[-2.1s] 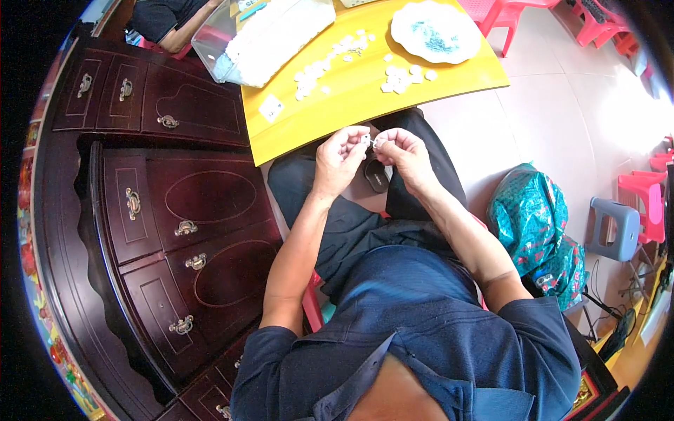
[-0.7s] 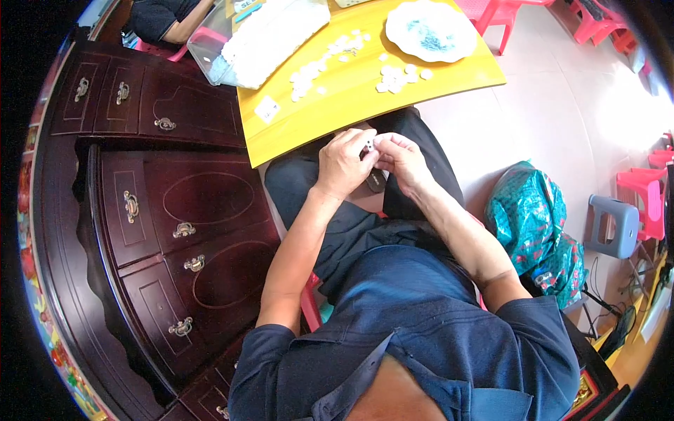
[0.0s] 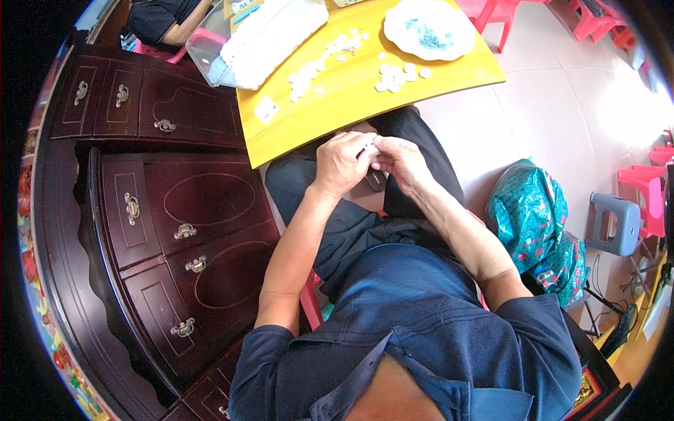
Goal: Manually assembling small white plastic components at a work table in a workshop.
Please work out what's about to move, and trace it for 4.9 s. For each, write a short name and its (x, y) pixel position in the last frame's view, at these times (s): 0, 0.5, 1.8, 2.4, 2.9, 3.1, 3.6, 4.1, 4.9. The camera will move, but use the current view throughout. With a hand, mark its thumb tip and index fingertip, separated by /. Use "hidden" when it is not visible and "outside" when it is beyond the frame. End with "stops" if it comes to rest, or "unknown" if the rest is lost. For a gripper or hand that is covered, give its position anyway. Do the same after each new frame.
bunch of assembled white plastic pieces: (398, 76) (398, 76) (398, 76) (410, 77) (415, 76) (416, 76) (425, 122) (435, 147) hidden
left hand: (374, 147)/(374, 136) (384, 150)/(380, 129) (402, 119)/(399, 88) (414, 113)/(405, 76) (421, 134)/(426, 106) (426, 117)/(430, 91) (433, 130)/(434, 98) (407, 146)/(409, 124) (361, 164)/(364, 158)
right hand: (379, 140)/(373, 144) (383, 134)/(374, 138) (421, 102)/(403, 99) (420, 102)/(403, 97) (416, 103)/(401, 101) (415, 106)/(401, 105) (423, 101)/(407, 99) (438, 125)/(423, 124) outside

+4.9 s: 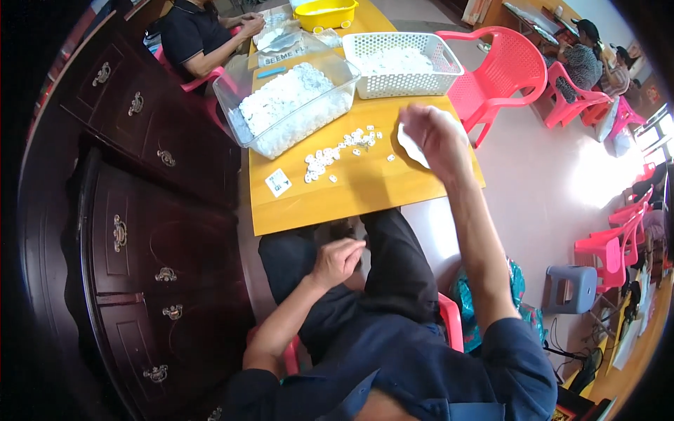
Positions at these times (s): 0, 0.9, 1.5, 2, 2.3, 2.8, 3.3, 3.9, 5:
small white plastic base: (333, 178) (333, 178) (333, 178) (333, 178) (333, 178) (333, 178) (333, 178) (333, 178) (348, 208)
left hand: (359, 249)/(362, 244) (381, 177)/(369, 150) (378, 183)/(372, 158) (372, 212)/(364, 189) (361, 215)/(359, 213) (357, 238)/(356, 236) (345, 248)/(342, 249) (329, 238)/(332, 243) (329, 240)/(332, 244)
right hand: (435, 108)/(413, 109) (350, 283)/(343, 283) (352, 281)/(345, 281) (357, 273)/(348, 274) (359, 269)/(352, 269) (367, 232)/(360, 243) (355, 242)/(355, 246) (351, 187)/(355, 187) (339, 173)/(346, 171)

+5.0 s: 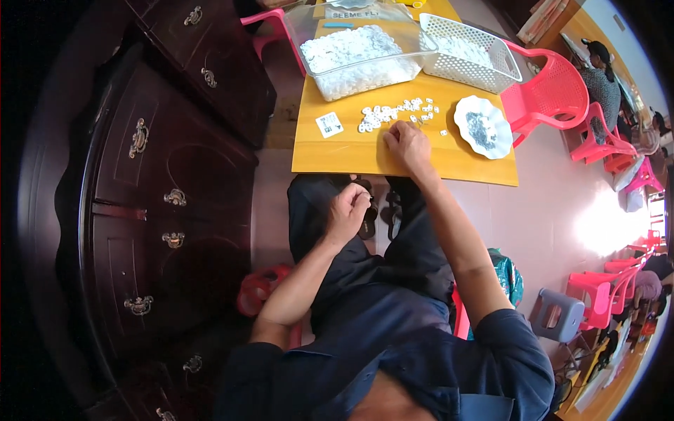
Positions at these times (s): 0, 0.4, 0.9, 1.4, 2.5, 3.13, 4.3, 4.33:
small white plastic base: (394, 166) (396, 179) (403, 226) (400, 228) (399, 229) (400, 229) (416, 217) (418, 217)
tiny metal pin: hidden hidden (395, 218) (395, 224) hidden (397, 228) (410, 214) (413, 214)
left hand: (366, 194)/(367, 199) (364, 189)/(367, 194) (392, 215)/(393, 218) (393, 220)/(392, 223) unknown
right hand: (387, 133)/(394, 133) (399, 180)/(402, 180) (404, 226)/(402, 220) (401, 227)/(403, 222) (398, 229)/(403, 225) (400, 229)/(406, 226) (417, 217)/(415, 217) (418, 218)/(415, 217)

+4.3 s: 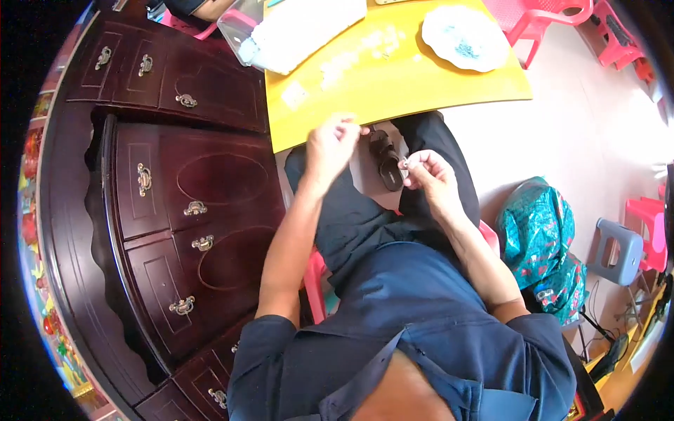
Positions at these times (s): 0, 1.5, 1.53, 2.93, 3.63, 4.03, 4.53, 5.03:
small white plastic cap: hidden (380, 157) (381, 158) (390, 163) (392, 165) (396, 169) stops
left hand: (350, 128)/(348, 124) (377, 155)/(379, 150) (377, 157)/(380, 152) (386, 161)/(391, 155) (388, 163)/(392, 157) (391, 164)/(394, 160) (393, 167)/(396, 160) (402, 177)/(403, 157)

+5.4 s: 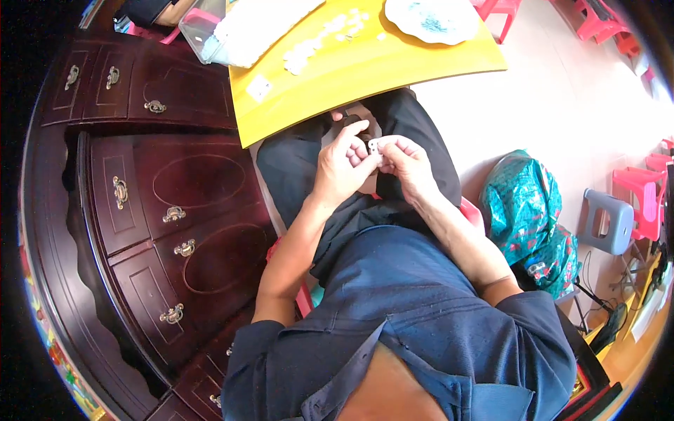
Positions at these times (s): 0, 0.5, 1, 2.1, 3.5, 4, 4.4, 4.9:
small white plastic base: (374, 147) (375, 143) (375, 145) (373, 152) (383, 73) (397, 63) stops
small white plastic cap: (373, 146) (374, 142) (374, 143) (372, 151) (383, 73) (397, 63) stops
left hand: (373, 157)/(367, 128) (377, 149)/(367, 121) (377, 150)/(367, 121) (373, 155)/(373, 142) (381, 76)/(376, 65) (325, 71)/(312, 54) (335, 85)/(323, 70) (339, 109)/(335, 103)
right hand: (383, 144)/(374, 145) (383, 142)/(375, 142) (383, 143)/(374, 144) (380, 150)/(375, 151) (388, 143)/(382, 142) (383, 145)/(378, 146) (384, 145)/(380, 146) (387, 77)/(386, 72)

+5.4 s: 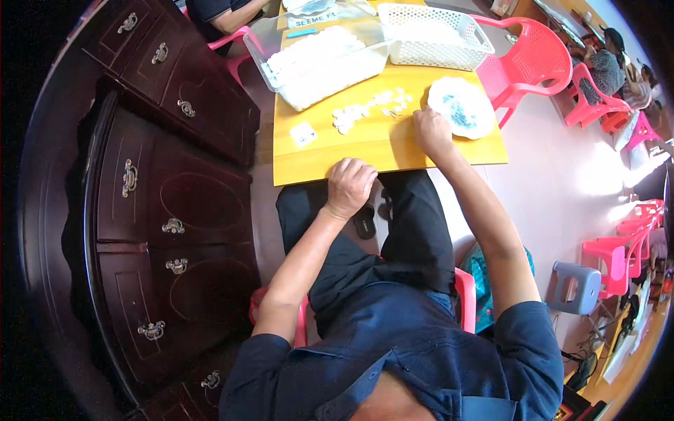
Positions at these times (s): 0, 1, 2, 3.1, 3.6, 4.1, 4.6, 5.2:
small white plastic base: (414, 144) (400, 199) (395, 209) (394, 206) (393, 208) (392, 210) (392, 207) (395, 204)
tiny metal pin: hidden (389, 192) (393, 205) stops
left hand: (375, 174)/(372, 171) (386, 191)/(388, 188) (389, 204)/(394, 194) (384, 203)/(385, 193) (388, 203)/(387, 204) (389, 204)/(388, 206) (389, 203)/(391, 204) (357, 172)/(358, 161)
right hand: (421, 124)/(420, 121) (404, 196)/(403, 193) (397, 209)/(396, 205) (398, 206)/(397, 202) (395, 207)/(396, 205) (394, 208)/(394, 206) (396, 206)/(396, 203) (399, 205)/(399, 202)

